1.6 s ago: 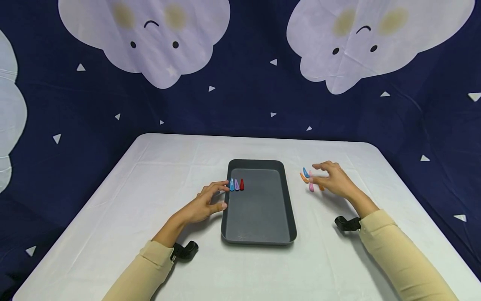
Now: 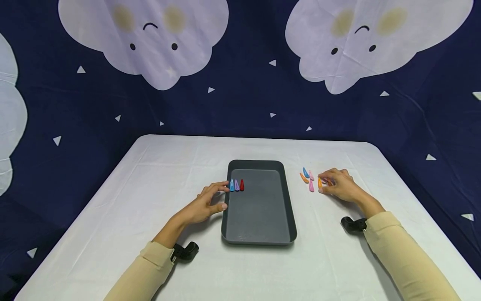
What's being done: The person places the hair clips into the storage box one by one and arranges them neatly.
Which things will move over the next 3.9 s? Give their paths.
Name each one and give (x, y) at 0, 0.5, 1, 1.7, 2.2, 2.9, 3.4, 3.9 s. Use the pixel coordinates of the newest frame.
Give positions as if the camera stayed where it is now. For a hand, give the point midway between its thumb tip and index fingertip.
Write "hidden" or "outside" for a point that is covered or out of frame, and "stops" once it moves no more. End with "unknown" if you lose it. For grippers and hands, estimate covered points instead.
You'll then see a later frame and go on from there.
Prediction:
bright orange hair clip: (320, 183) (320, 183) (319, 181) (303, 170) (287, 165) (259, 165) (251, 167) (248, 175)
right hand: (321, 183) (321, 183) (319, 181) (304, 171) (287, 166) (258, 164) (250, 167) (246, 174)

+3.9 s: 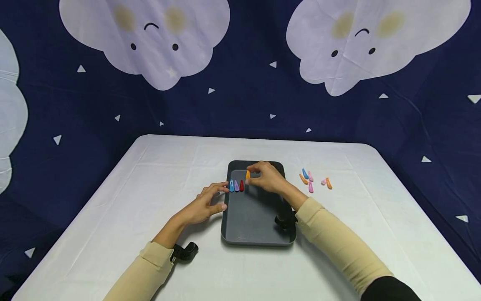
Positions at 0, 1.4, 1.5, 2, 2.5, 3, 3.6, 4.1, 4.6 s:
bright orange hair clip: (248, 176) (247, 185) stops
right hand: (247, 175) (245, 185) (245, 185) (245, 185) (245, 185) (244, 179) (255, 167) (273, 165) (284, 169)

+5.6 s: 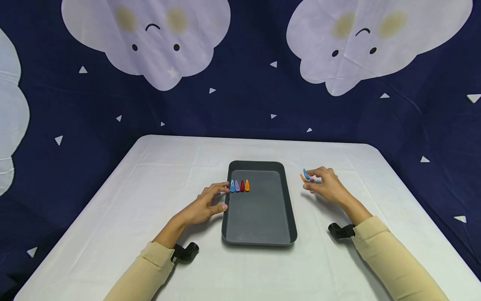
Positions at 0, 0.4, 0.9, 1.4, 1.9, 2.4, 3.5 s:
pink hair clip: (311, 187) (311, 187) (311, 187) (311, 187) (312, 188) (312, 187) (303, 176)
right hand: (306, 179) (310, 184) (313, 187) (313, 187) (313, 187) (312, 187) (303, 176)

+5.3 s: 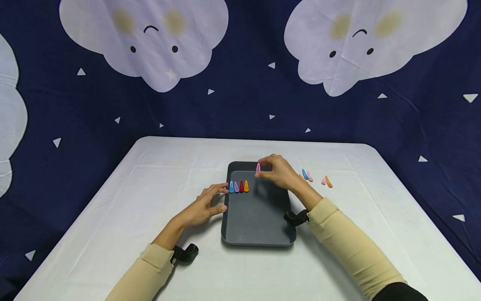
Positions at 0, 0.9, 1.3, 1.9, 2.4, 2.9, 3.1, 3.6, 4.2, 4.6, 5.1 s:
pink hair clip: (259, 168) (252, 178) (251, 182) (251, 184) stops
right hand: (258, 169) (251, 178) (250, 182) (250, 185) (250, 186) (249, 187) (249, 187) (249, 185) (250, 175) (253, 171) (270, 163)

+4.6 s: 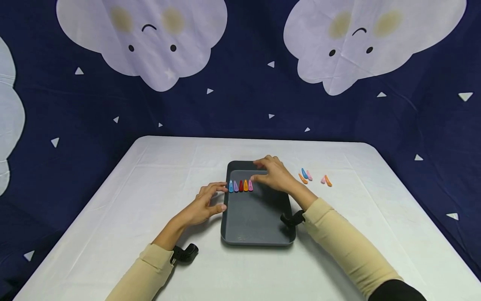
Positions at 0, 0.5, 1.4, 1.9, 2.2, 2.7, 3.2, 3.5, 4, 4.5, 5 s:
pale pink hair clip: (309, 175) (309, 175) (309, 175) (309, 175) (309, 175) (309, 175) (309, 175) (310, 173) (309, 170) (297, 166) (283, 167)
right hand: (253, 171) (269, 162) (303, 162) (309, 168) (311, 171) (309, 175) (310, 175) (310, 174) (309, 170) (298, 166) (283, 167)

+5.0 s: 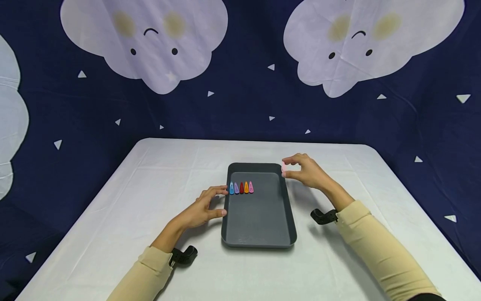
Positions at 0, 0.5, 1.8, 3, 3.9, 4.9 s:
pale pink hair clip: (283, 168) (268, 172) (256, 182) (256, 186) stops
right hand: (283, 168) (268, 173) (255, 183) (254, 187) (255, 185) (268, 164)

